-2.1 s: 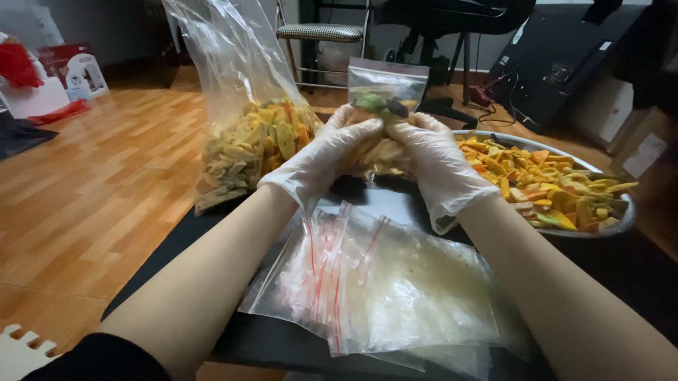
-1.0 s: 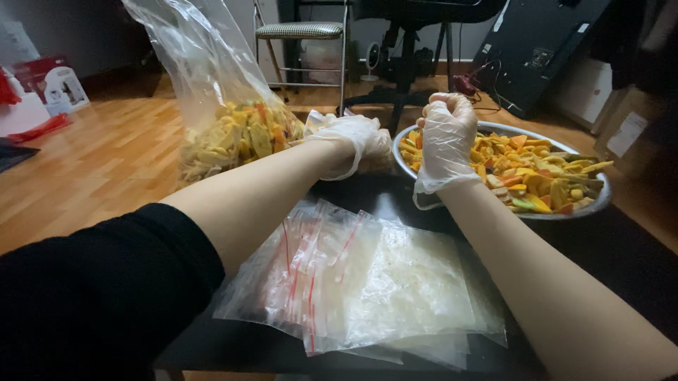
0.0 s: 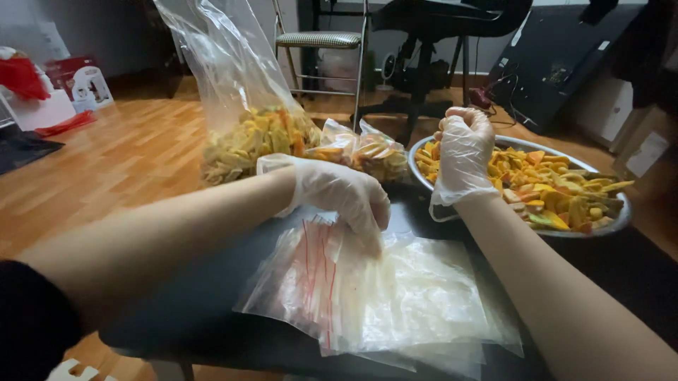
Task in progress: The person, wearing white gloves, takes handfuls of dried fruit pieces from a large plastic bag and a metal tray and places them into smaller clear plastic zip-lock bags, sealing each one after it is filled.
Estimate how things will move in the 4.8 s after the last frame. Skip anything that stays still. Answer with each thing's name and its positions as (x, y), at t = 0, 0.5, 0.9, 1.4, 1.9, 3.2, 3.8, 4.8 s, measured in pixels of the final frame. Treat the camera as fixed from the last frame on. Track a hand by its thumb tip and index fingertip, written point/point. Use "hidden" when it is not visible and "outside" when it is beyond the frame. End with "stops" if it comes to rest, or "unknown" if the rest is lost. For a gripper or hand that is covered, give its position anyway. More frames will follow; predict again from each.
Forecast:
clear zip-lock bag: (408, 291) (411, 283) (392, 240) (375, 223) (376, 169) (373, 184) (386, 182) (388, 177)
left hand: (373, 247)/(383, 236) (374, 245)/(373, 225) (358, 201)/(362, 192) (340, 190)/(351, 178) (365, 120)/(361, 111) (382, 142)/(371, 134) (420, 141)/(397, 134) (407, 152)/(400, 136)
right hand: (448, 121)/(448, 111) (443, 124)/(443, 114) (364, 158)/(351, 149) (363, 191)/(356, 183) (381, 114)/(384, 115) (361, 138)/(371, 136) (407, 90)/(370, 135) (395, 160)/(392, 150)

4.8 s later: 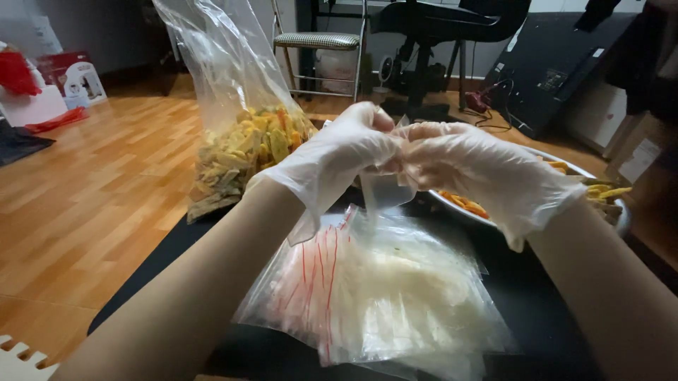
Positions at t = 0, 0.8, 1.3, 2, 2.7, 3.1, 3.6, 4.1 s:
clear zip-lock bag: (386, 178) (375, 176) (402, 158) (347, 114) (353, 152) (375, 156) (363, 156) (360, 156)
left hand: (406, 152)/(399, 136) (388, 164)/(374, 143) (424, 139)/(407, 128) (400, 139)/(402, 110) (336, 170)/(336, 138) (401, 173)/(381, 130) (389, 174)/(368, 134) (389, 177)/(372, 136)
right hand: (394, 160)/(391, 150) (398, 84)/(384, 131) (431, 85)/(377, 120) (374, 90)/(359, 117) (403, 89)/(368, 133) (434, 71)/(387, 118) (465, 177)/(452, 171) (459, 170)/(451, 164)

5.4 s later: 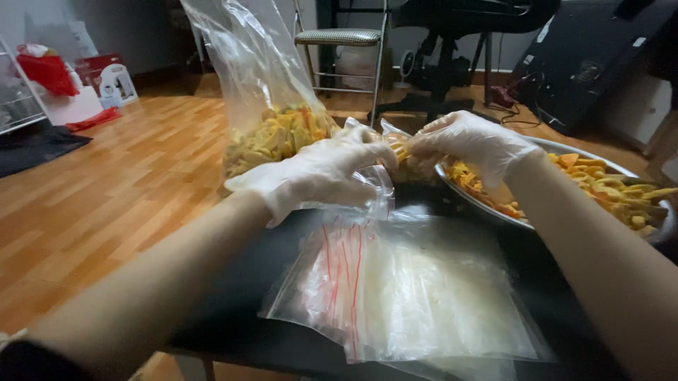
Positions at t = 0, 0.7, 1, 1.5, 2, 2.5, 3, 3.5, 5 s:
clear zip-lock bag: (362, 193) (335, 186) (325, 180) (357, 186) (372, 193) (377, 167) (364, 187) (359, 189) (354, 199)
thin orange dried fruit strip: (408, 151) (369, 159) (353, 163) (341, 191) (350, 182) (358, 174) (321, 214) (321, 213) (311, 215)
left hand: (376, 194)/(396, 168) (370, 149)/(375, 154) (369, 147)/(374, 148) (379, 146)/(385, 150) (387, 157)/(391, 152) (397, 110)/(406, 112) (396, 124)/(406, 113) (391, 128)/(397, 120) (378, 176)/(381, 161)
right hand: (407, 147)/(410, 152) (378, 150)/(380, 147) (368, 152)/(369, 147) (377, 168)/(370, 151) (385, 162)/(386, 151) (399, 133)/(399, 116) (409, 123)/(405, 111) (384, 137)/(395, 162) (390, 175)/(394, 177)

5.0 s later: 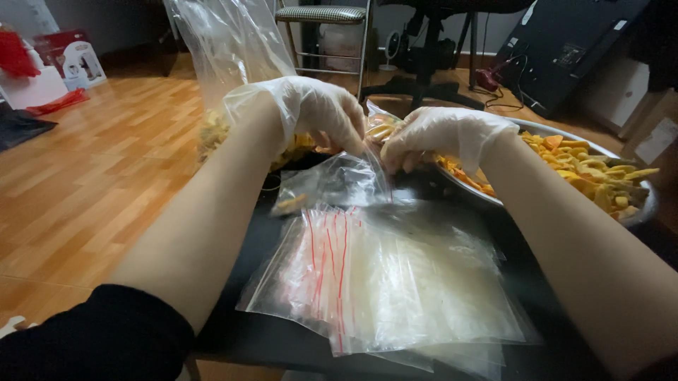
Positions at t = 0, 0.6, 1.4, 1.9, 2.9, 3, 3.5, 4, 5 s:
clear zip-lock bag: (337, 184) (340, 166) (345, 161) (338, 164) (348, 163) (349, 162) (355, 161) (380, 151) (382, 151)
thin orange dried fruit strip: (291, 202) (308, 195) (311, 194) (300, 198) hidden hidden (325, 190) (348, 185) (349, 191)
left hand: (361, 160)/(365, 144) (396, 179)/(379, 124) (385, 144)/(379, 118) (395, 150)/(384, 112) (407, 147)/(388, 114) (406, 153)/(390, 116) (402, 147)/(391, 99) (417, 133)/(398, 108) (419, 100)/(399, 105)
right hand: (374, 159)/(378, 161) (389, 117)/(381, 121) (415, 66)/(360, 117) (409, 90)/(384, 118) (415, 126)/(429, 131) (415, 129)/(430, 130) (413, 131)/(430, 128) (441, 122)/(445, 115) (430, 101)/(434, 100)

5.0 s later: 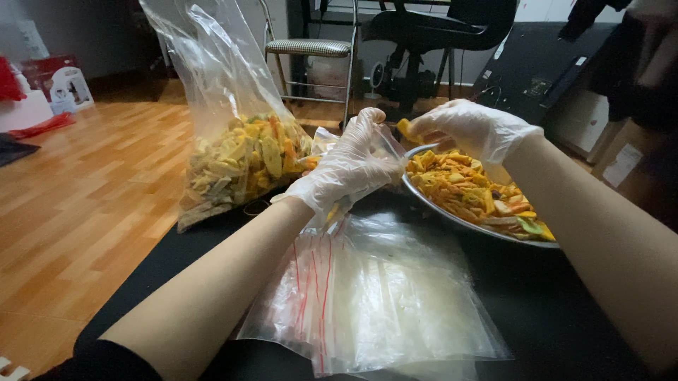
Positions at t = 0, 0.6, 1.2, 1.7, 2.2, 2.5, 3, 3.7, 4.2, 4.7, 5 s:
yellow dried fruit slice: (408, 129) hidden hidden hidden hidden hidden hidden (338, 209) (334, 207) (342, 202) (346, 199)
left hand: (394, 133)/(377, 136) (386, 124)/(371, 137) (390, 122)/(380, 128) (386, 121)/(372, 134) (388, 118)/(374, 130) (390, 117)/(377, 128) (400, 110)/(388, 119) (393, 115)/(382, 122) (385, 114)/(375, 121) (420, 165)/(398, 133) (416, 164)/(397, 132)
right hand: (404, 133)/(408, 132) (409, 166)/(414, 160) (383, 128)/(388, 139) (421, 168)/(426, 153) (413, 164)/(419, 155) (407, 163)/(416, 156) (403, 146)/(396, 134) (408, 159)/(408, 155) (419, 166)/(433, 162) (426, 162)/(427, 152) (407, 175)/(412, 168)

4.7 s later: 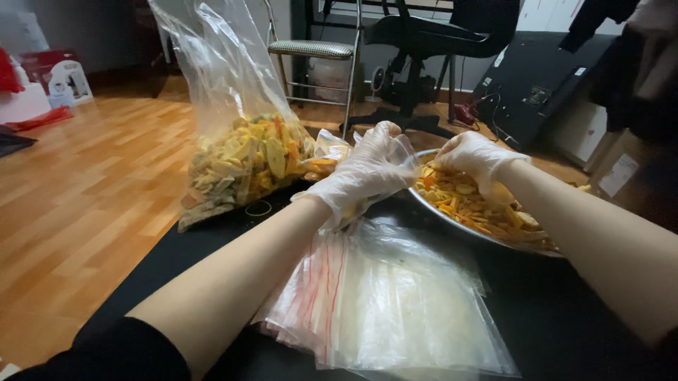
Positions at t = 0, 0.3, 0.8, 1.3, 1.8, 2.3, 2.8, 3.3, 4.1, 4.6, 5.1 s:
yellow dried fruit slice: (346, 204) (351, 201) (351, 201) (351, 203) (350, 207) (351, 207) (352, 209) (352, 207) (350, 206) (351, 207) (360, 205)
pinch of yellow dried fruit pieces: hidden hidden hidden (436, 153) (382, 193) (374, 198) (373, 201) (371, 200) (371, 199) (370, 200) hidden
orange dried fruit chunk: hidden hidden hidden hidden hidden hidden hidden hidden hidden (426, 152) (399, 184)
left hand: (427, 170)/(405, 137) (421, 169)/(403, 136) (427, 162)/(405, 131) (431, 177)/(408, 140) (431, 173)/(408, 132) (436, 174)/(408, 132) (433, 178)/(410, 136) (435, 174)/(412, 136) (434, 176)/(410, 134) (431, 176)/(412, 137) (437, 165)/(417, 126)
right hand: (430, 167)/(431, 157) (411, 179)/(416, 172) (398, 131)/(408, 141) (428, 162)/(444, 154) (414, 137)/(421, 151) (427, 172)/(429, 162) (421, 166)/(430, 162) (413, 130)/(424, 136) (433, 177)/(434, 168) (421, 155)/(429, 154) (455, 178)/(462, 169)

